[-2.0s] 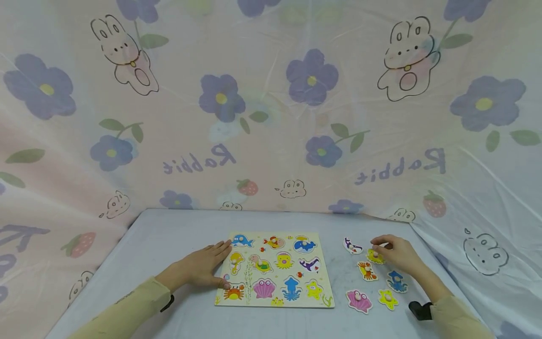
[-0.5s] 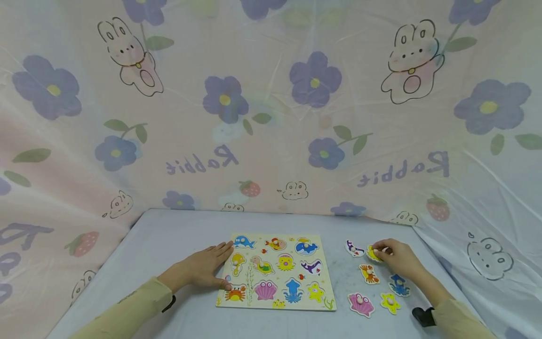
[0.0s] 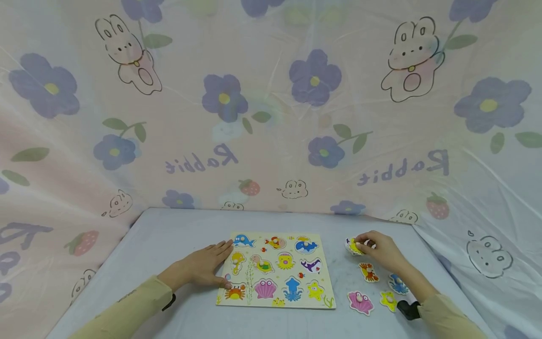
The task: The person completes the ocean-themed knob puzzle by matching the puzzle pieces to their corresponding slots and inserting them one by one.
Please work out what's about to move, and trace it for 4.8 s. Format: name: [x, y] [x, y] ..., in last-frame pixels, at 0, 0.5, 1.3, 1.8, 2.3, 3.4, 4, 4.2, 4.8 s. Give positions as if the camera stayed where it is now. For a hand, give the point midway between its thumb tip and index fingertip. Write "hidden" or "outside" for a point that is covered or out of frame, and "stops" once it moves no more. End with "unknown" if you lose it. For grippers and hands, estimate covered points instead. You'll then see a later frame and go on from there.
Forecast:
yellow round fish puzzle piece: [357, 247] [329, 245] [291, 253] [286, 260] stops
right hand: [359, 246] [331, 244] [291, 253] [286, 260] [284, 262] [308, 239] [351, 241] [356, 245] [355, 250]

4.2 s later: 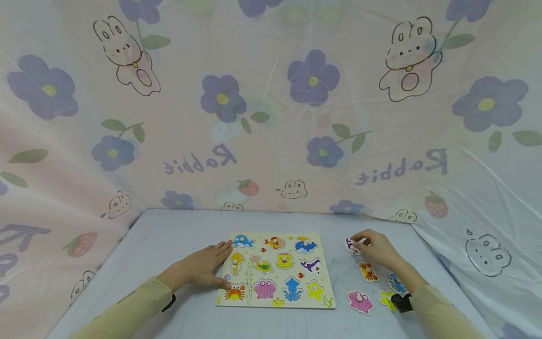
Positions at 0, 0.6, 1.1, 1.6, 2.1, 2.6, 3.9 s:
purple shark puzzle piece: [352, 247] [352, 246] [352, 245] [350, 245] [340, 247] [322, 254] [309, 265]
right hand: [355, 244] [355, 250] [354, 250] [354, 250] [342, 251] [327, 258] [313, 270]

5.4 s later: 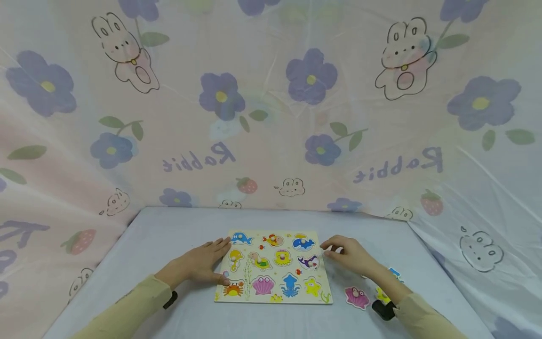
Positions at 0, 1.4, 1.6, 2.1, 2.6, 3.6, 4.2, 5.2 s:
orange crab puzzle piece: hidden [364, 268] [363, 269] [356, 263] [325, 257] [259, 270] [235, 283] [232, 286]
right hand: [327, 252] [366, 270] [366, 269] [357, 262] [325, 258] [258, 270] [237, 285] [231, 290]

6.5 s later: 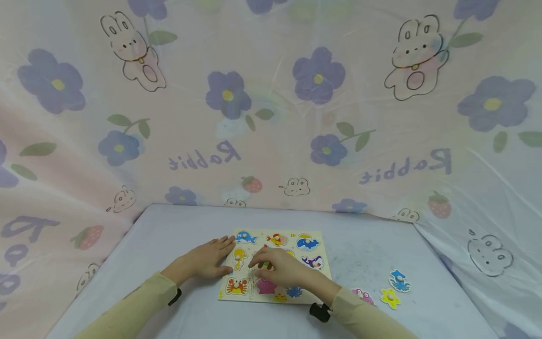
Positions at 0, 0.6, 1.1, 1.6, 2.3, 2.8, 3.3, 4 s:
pink shell puzzle piece: [363, 297] [363, 297] [363, 297] [361, 300] [360, 299] [357, 298] [336, 288] [295, 278]
right hand: [254, 273] [316, 263] [354, 287] [361, 301] [361, 301] [357, 298] [336, 286] [294, 278]

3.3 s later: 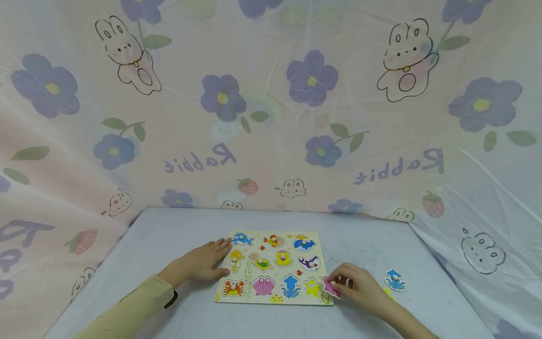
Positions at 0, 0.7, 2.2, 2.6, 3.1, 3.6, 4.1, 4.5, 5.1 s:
pink shell puzzle piece: [332, 287] [292, 278] [262, 286] stops
right hand: [332, 286] [290, 279] [259, 288] [260, 288] [261, 286] [278, 271] [321, 266] [357, 267] [397, 276]

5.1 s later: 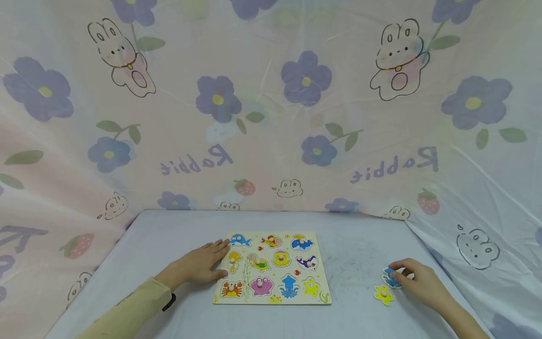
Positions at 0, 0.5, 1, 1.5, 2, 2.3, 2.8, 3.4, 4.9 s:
blue squid puzzle piece: [390, 277] [390, 277] [391, 277] [389, 275] [372, 266] [353, 264] [329, 264] [305, 274] [288, 285]
right hand: [394, 274] [395, 278] [395, 278] [394, 274] [375, 266] [357, 265] [331, 264] [307, 273] [287, 288]

